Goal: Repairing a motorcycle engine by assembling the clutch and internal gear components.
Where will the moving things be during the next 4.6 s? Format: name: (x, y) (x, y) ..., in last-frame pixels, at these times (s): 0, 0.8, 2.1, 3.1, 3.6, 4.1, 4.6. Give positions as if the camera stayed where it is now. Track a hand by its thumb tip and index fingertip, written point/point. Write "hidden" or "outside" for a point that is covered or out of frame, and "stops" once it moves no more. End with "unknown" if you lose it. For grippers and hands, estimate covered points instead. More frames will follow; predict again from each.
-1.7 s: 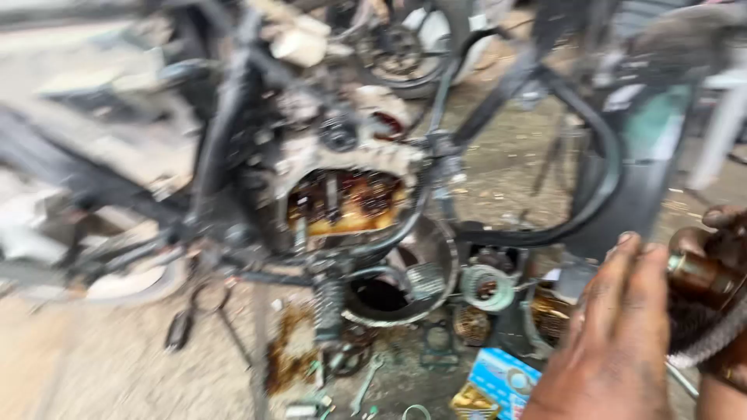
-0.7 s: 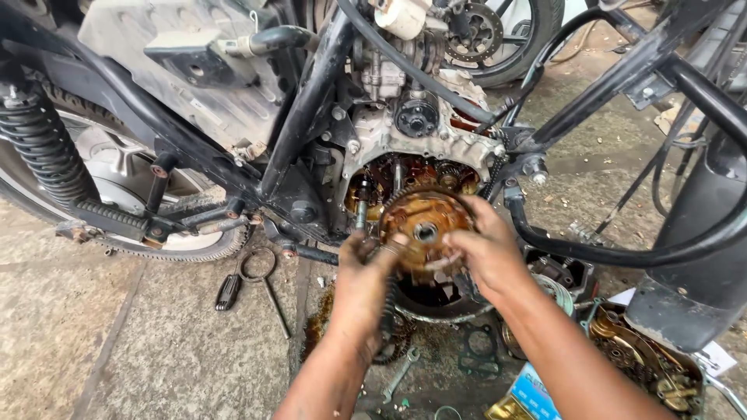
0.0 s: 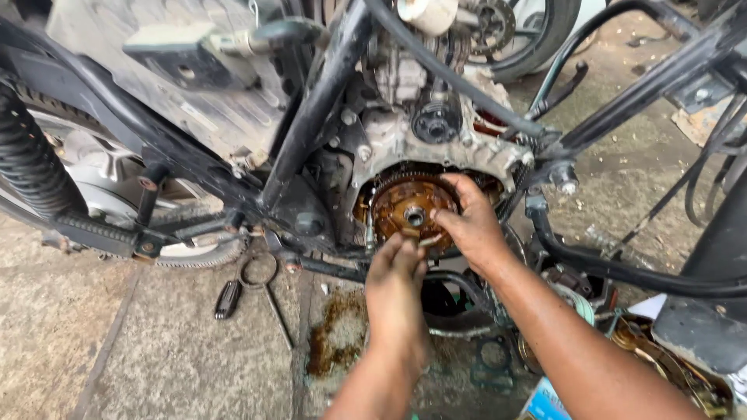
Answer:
left hand: (403, 244)/(396, 231) (415, 209)/(441, 227) (407, 206)/(433, 226) (410, 209)/(432, 230) (410, 208)/(435, 230) (408, 218)/(432, 238) (411, 221)/(441, 237)
right hand: (433, 212)/(437, 180) (436, 217)/(448, 183) (455, 220)/(461, 196) (452, 227)/(466, 205) (455, 211)/(457, 187) (444, 215)/(446, 192) (442, 217)/(444, 194)

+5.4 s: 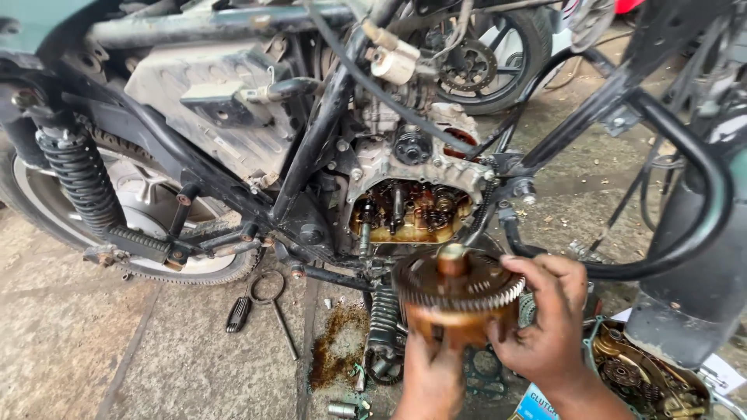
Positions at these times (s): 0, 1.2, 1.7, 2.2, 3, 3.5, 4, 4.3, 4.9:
oily clutch basket with ring gear: (458, 294) (449, 305) (456, 302) (462, 304) (446, 304) (443, 304) (451, 308) (452, 309) (410, 257)
left hand: (460, 326)/(464, 301) (452, 331)/(447, 318) (459, 317)/(454, 320) (433, 302)/(433, 292) (444, 320)/(432, 301) (442, 325)/(433, 308) (439, 329)/(431, 307) (446, 334)/(439, 304) (401, 283)/(390, 250)
right hand: (493, 311)/(518, 265) (470, 325)/(481, 290) (478, 302)/(483, 277) (485, 286)/(490, 265) (456, 322)/(458, 295) (444, 324)/(447, 296) (456, 316)/(472, 252) (450, 316)/(460, 269) (428, 277)/(440, 233)

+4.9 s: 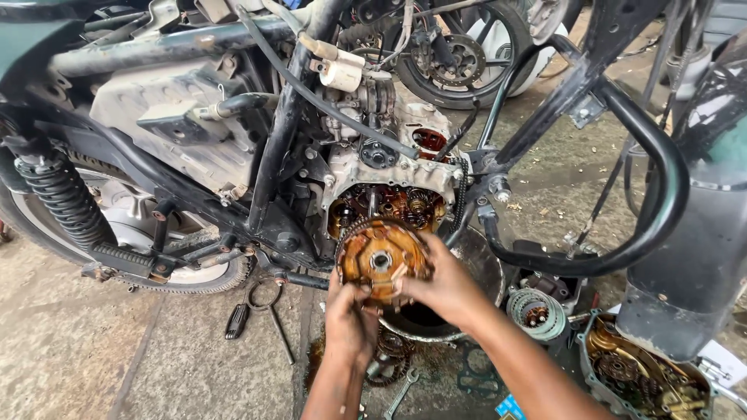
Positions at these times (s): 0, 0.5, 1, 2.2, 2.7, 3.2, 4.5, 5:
oily clutch basket with ring gear: (382, 261) (375, 233) (375, 235) (372, 233) (371, 226) stops
left hand: (370, 289)/(362, 256) (376, 234)/(354, 244) (376, 235)/(358, 238) (372, 235)/(358, 243) (364, 233)/(377, 241) (365, 223)/(377, 233) (364, 221)/(379, 229) (365, 216)/(379, 226)
right hand: (400, 282)/(415, 235) (395, 236)/(397, 200) (391, 234)/(406, 205) (394, 246)/(404, 222) (388, 247)/(401, 244) (396, 234)/(409, 249) (401, 225)/(412, 237) (398, 227)/(407, 236)

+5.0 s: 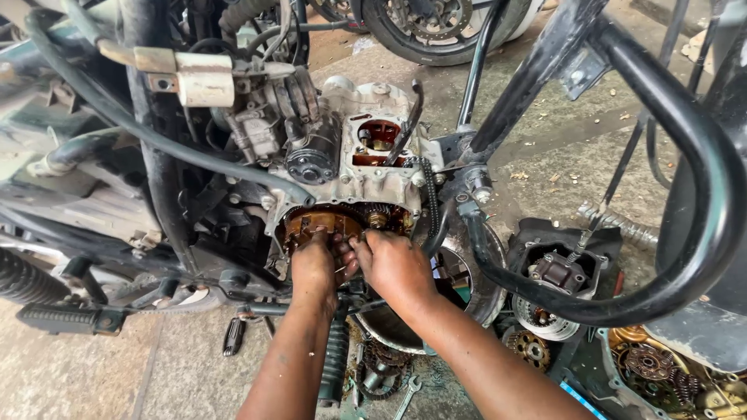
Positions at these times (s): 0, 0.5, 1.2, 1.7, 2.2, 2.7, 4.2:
oily clutch basket with ring gear: (324, 233) (325, 226) (320, 231) (323, 241) (326, 240) (336, 234) (285, 260)
left hand: (321, 227)/(340, 237) (326, 223)/(342, 233) (331, 240)/(330, 235) (345, 271)/(316, 234) (356, 272)/(300, 230) (372, 249)/(315, 204) (343, 257)/(265, 247)
right hand: (357, 240)/(371, 248) (359, 244)/(378, 259) (352, 261)/(362, 269) (346, 301)/(344, 226) (364, 283)/(359, 271) (380, 255)/(381, 239) (419, 254)/(415, 241)

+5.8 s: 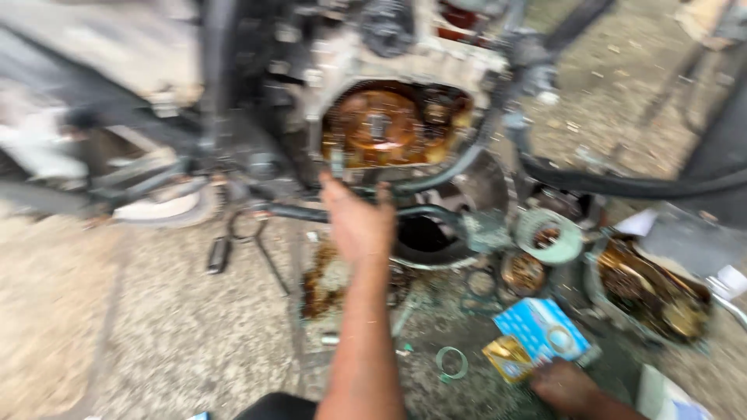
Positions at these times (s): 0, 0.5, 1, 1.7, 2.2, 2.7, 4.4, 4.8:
silver metal rod tool: hidden hidden hidden hidden (459, 243) (428, 195) hidden hidden
left hand: (386, 187)/(317, 173) (390, 192)/(323, 179) (402, 185)/(339, 172) (399, 176)/(340, 169) (358, 148)/(352, 158) (359, 141)/(351, 160) (394, 155)/(391, 151) (391, 161)/(386, 161)
right hand: (542, 395)/(543, 390) (521, 365)/(522, 353) unknown

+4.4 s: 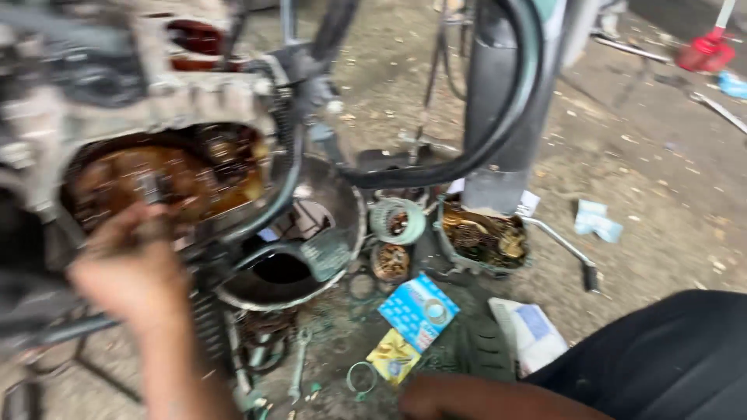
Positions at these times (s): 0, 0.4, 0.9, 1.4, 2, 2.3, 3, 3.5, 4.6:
small green gear: hidden hidden hidden hidden hidden (472, 267) (373, 252) (258, 218) (246, 191)
left hand: (154, 211)/(148, 208) (154, 219)/(150, 220) (157, 229)/(148, 225) (159, 226)/(154, 222) (157, 226)/(151, 223) (164, 220)/(155, 220) (264, 264)/(264, 252) (263, 235)/(258, 227) (235, 210)/(236, 221)

